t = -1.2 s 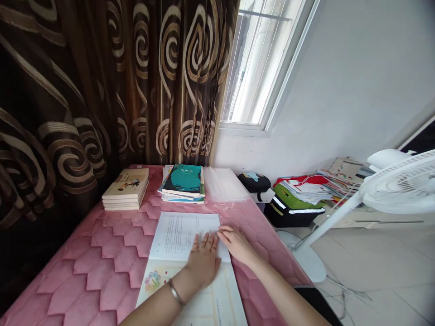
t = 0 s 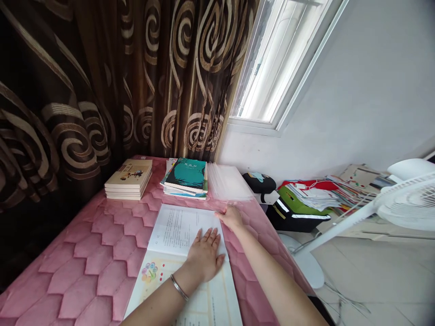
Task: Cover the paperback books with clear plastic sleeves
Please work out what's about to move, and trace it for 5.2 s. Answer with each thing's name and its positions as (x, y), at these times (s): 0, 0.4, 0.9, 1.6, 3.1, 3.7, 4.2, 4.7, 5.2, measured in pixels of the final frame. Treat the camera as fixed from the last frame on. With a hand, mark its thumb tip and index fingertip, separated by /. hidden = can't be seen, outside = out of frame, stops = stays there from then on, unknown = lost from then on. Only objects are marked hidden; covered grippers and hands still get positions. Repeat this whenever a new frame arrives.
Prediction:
blue math textbook in a clear plastic sleeve: (186, 257) (188, 258) (188, 258) (188, 258) (205, 251) (203, 247) (202, 245) (180, 244) (176, 244)
left hand: (225, 254)/(221, 236) (201, 231)/(200, 219) (179, 225)/(179, 211) (172, 219)/(166, 208) (155, 265)/(165, 269) (157, 252)/(171, 251) (230, 248)/(220, 229) (196, 242)/(202, 229) (183, 312)/(191, 304)
right hand: (217, 213)/(222, 212) (208, 227)/(208, 216) (180, 222)/(184, 211) (205, 222)/(211, 212) (241, 244)/(246, 244) (245, 250)/(244, 250) (244, 238)/(228, 231) (199, 238)/(197, 221) (166, 259)/(172, 238)

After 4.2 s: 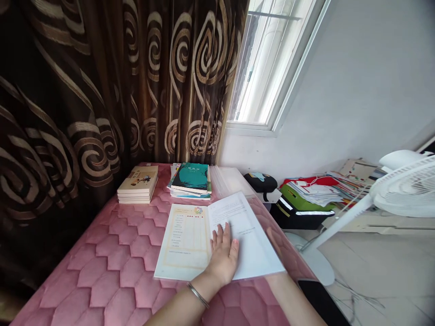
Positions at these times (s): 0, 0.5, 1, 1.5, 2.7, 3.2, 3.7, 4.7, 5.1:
blue math textbook in a clear plastic sleeve: (211, 241) (191, 240) (187, 241) (189, 240) (189, 240) (189, 240) (192, 239) (196, 237) (196, 237)
left hand: (237, 239)/(226, 225) (206, 235)/(210, 225) (199, 299)/(205, 293) (176, 256)/(176, 237) (177, 255)/(176, 235) (163, 243)/(168, 236) (174, 223)/(173, 229) (192, 218)/(192, 207) (190, 218)/(190, 208)
right hand: (249, 231)/(234, 227) (208, 233)/(205, 219) (180, 254)/(183, 236) (180, 251)/(176, 235) (199, 220)/(204, 209) (194, 245)/(201, 228) (199, 243)/(204, 228) (204, 242)/(206, 227) (190, 222)/(190, 212)

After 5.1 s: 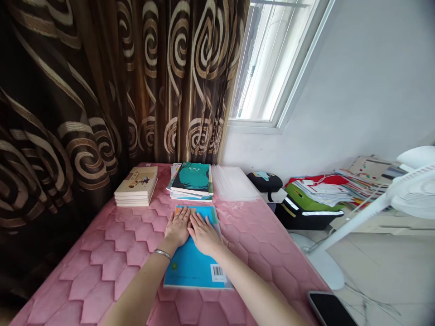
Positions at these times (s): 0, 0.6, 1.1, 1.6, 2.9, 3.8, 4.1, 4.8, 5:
left hand: (190, 222)/(190, 210) (199, 241)/(196, 225) (188, 264)/(189, 243) (172, 259)/(172, 248) (237, 300)/(227, 275) (186, 233)/(188, 223) (201, 222)/(196, 210) (188, 223)/(186, 211) (187, 225)/(186, 211)

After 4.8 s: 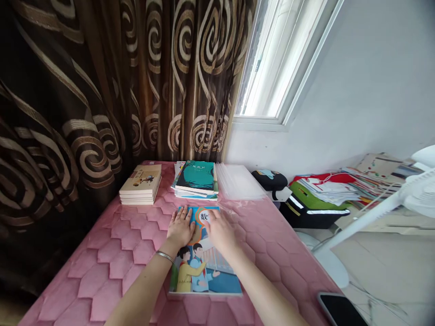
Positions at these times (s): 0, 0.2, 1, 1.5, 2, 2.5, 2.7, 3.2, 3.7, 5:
blue math textbook in a clear plastic sleeve: (203, 246) (203, 246) (203, 246) (203, 246) (203, 246) (203, 246) (203, 246) (203, 246) (203, 247) (203, 234)
left hand: (193, 222)/(191, 210) (192, 224)/(191, 210) (196, 263)/(196, 242) (193, 266)/(194, 243) (207, 243)/(206, 226) (200, 232)/(197, 217) (201, 260)/(201, 239) (193, 267)/(196, 245) (177, 252)/(182, 238) (178, 236)/(182, 229)
right hand: (205, 222)/(206, 213) (190, 223)/(192, 211) (208, 218)/(212, 208) (202, 261)/(201, 240) (212, 264)/(207, 243) (212, 264)/(208, 243) (212, 264)/(208, 243) (199, 228)/(197, 215) (224, 245)/(226, 236) (221, 233)/(225, 242)

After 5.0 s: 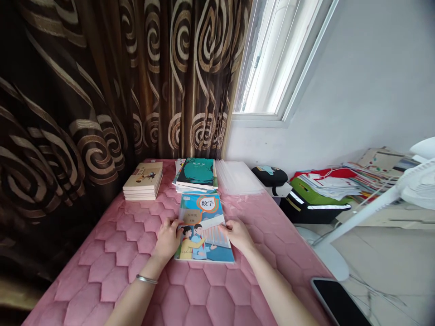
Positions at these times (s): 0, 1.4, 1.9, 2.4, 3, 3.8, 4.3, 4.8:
left hand: (179, 228)/(183, 222) (197, 265)/(202, 245) (182, 257)/(186, 252) (175, 259)/(180, 251) (176, 258)/(182, 251) (183, 257)/(189, 250) (174, 258)/(179, 252) (178, 242)/(182, 240)
right hand: (220, 225)/(224, 233) (204, 260)/(205, 256) (221, 259)/(219, 254) (236, 259)/(227, 253) (230, 260)/(225, 252) (227, 258)/(222, 252) (234, 256)/(229, 254) (215, 212)/(214, 203)

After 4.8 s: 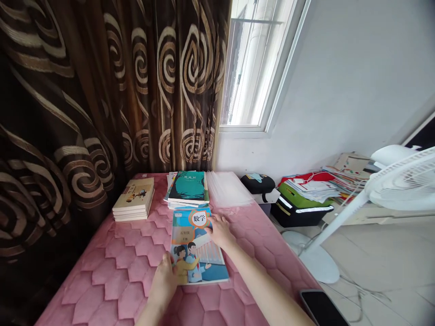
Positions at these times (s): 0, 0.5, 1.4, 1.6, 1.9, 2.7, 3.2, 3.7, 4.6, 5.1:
blue math textbook in a clear plastic sleeve: (196, 243) (186, 260) (195, 231) stops
left hand: (172, 265)/(176, 263) (149, 274)/(151, 272) (177, 222)/(180, 217) (189, 247)/(195, 243) (192, 257)/(195, 253) (170, 254)/(175, 252) (157, 257)/(169, 252) (169, 257)/(174, 254) (161, 255)/(170, 252) (192, 261)/(191, 252)
right hand: (208, 229)/(207, 219) (201, 228)/(203, 225) (225, 239)/(228, 246) (225, 239)/(228, 247) (225, 239)/(229, 244) (221, 252)/(219, 251) (229, 252)/(223, 250) (221, 253)/(217, 251) (230, 250)/(221, 247) (216, 237)/(214, 239)

